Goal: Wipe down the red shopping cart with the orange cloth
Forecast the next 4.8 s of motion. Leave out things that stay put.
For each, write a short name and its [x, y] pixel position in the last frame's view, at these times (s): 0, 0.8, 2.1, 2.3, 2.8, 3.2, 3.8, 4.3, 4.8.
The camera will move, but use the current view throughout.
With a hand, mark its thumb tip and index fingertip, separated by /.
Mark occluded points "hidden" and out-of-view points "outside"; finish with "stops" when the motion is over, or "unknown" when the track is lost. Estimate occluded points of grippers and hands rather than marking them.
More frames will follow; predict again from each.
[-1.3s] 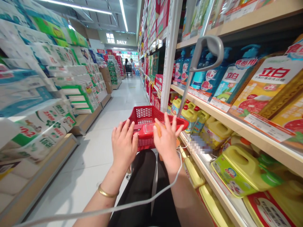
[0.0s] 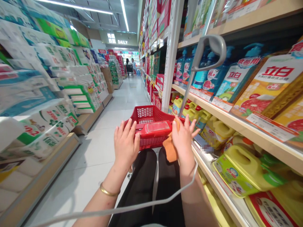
orange cloth: [170, 148] [153, 153] [167, 146] [153, 152] [151, 152] [155, 133] [154, 153] stops
right hand: [172, 123]/[173, 117] [152, 129]/[151, 121] [167, 124]/[167, 118] [153, 130]/[151, 121] [153, 130]/[151, 122] [155, 129]/[153, 121] [153, 130]/[151, 122] [153, 130]/[150, 122] [156, 128]/[154, 121]

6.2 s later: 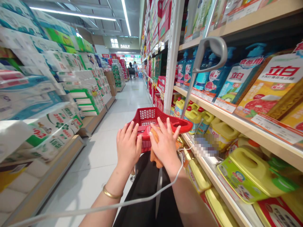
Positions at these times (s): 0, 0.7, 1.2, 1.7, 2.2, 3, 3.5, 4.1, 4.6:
orange cloth: [155, 153] [165, 149] [167, 148] [167, 152] [168, 157] [166, 157] [166, 156] [167, 157] [151, 153]
red shopping cart: [150, 129] [151, 128] [154, 130] [155, 134] [156, 134] [154, 133] stops
left hand: [140, 136]/[139, 124] [140, 136]/[139, 124] [139, 135]/[139, 124] [139, 138]/[138, 126] [136, 138]/[136, 126] [135, 139]/[135, 126] stops
right hand: [155, 132]/[153, 124] [166, 127]/[163, 122] [170, 126]/[168, 121] [170, 130]/[170, 124] [168, 137]/[169, 129] [168, 137]/[168, 130] [167, 137]/[167, 130] [168, 137]/[168, 130] [148, 137]/[151, 124]

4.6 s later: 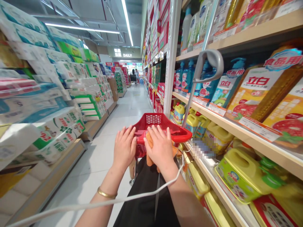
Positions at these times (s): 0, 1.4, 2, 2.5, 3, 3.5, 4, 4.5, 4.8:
orange cloth: [150, 151] [154, 147] [145, 154] [144, 154] [148, 154] [149, 152] [149, 151] [149, 151] [166, 153]
right hand: [148, 137]/[151, 126] [155, 135]/[155, 128] [147, 139]/[146, 129] [147, 139]/[145, 130] [148, 137]/[147, 129] [152, 137]/[151, 128] [153, 136]/[153, 127] [153, 137]/[153, 128] [170, 132]/[169, 126]

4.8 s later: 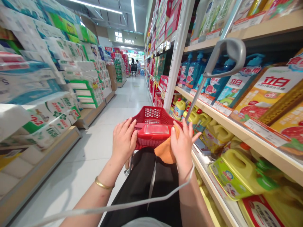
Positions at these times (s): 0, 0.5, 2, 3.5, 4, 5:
orange cloth: [166, 149] [165, 148] [160, 153] [153, 156] [152, 156] [147, 156]
right hand: [171, 129]/[171, 122] [171, 128]/[171, 121] [166, 131]/[166, 123] [160, 132]/[161, 122] [159, 132]/[159, 122] [151, 135]/[150, 123]

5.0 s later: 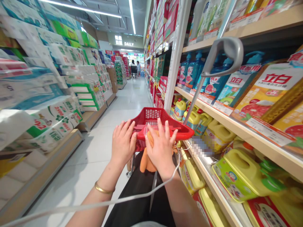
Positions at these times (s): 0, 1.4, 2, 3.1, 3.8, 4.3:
orange cloth: [147, 158] [169, 148] [163, 142] [163, 142] [145, 159] [148, 146]
right hand: [151, 136]/[150, 125] [174, 131]/[175, 123] [166, 132]/[166, 124] [167, 132]/[166, 124] [149, 138]/[148, 127] [152, 136]/[151, 127]

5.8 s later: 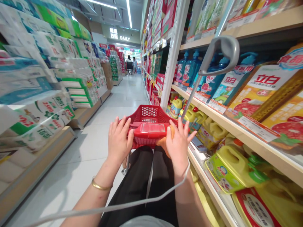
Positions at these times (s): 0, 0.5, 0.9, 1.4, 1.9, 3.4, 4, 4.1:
orange cloth: [165, 143] [164, 147] [155, 153] [151, 153] [148, 156] [152, 140] [144, 149] [146, 157]
right hand: [168, 129]/[168, 122] [171, 129]/[171, 122] [162, 131]/[161, 123] [157, 131]/[157, 122] [151, 132]/[150, 123] [155, 132]/[154, 122] [148, 133]/[147, 124] [145, 135]/[144, 125]

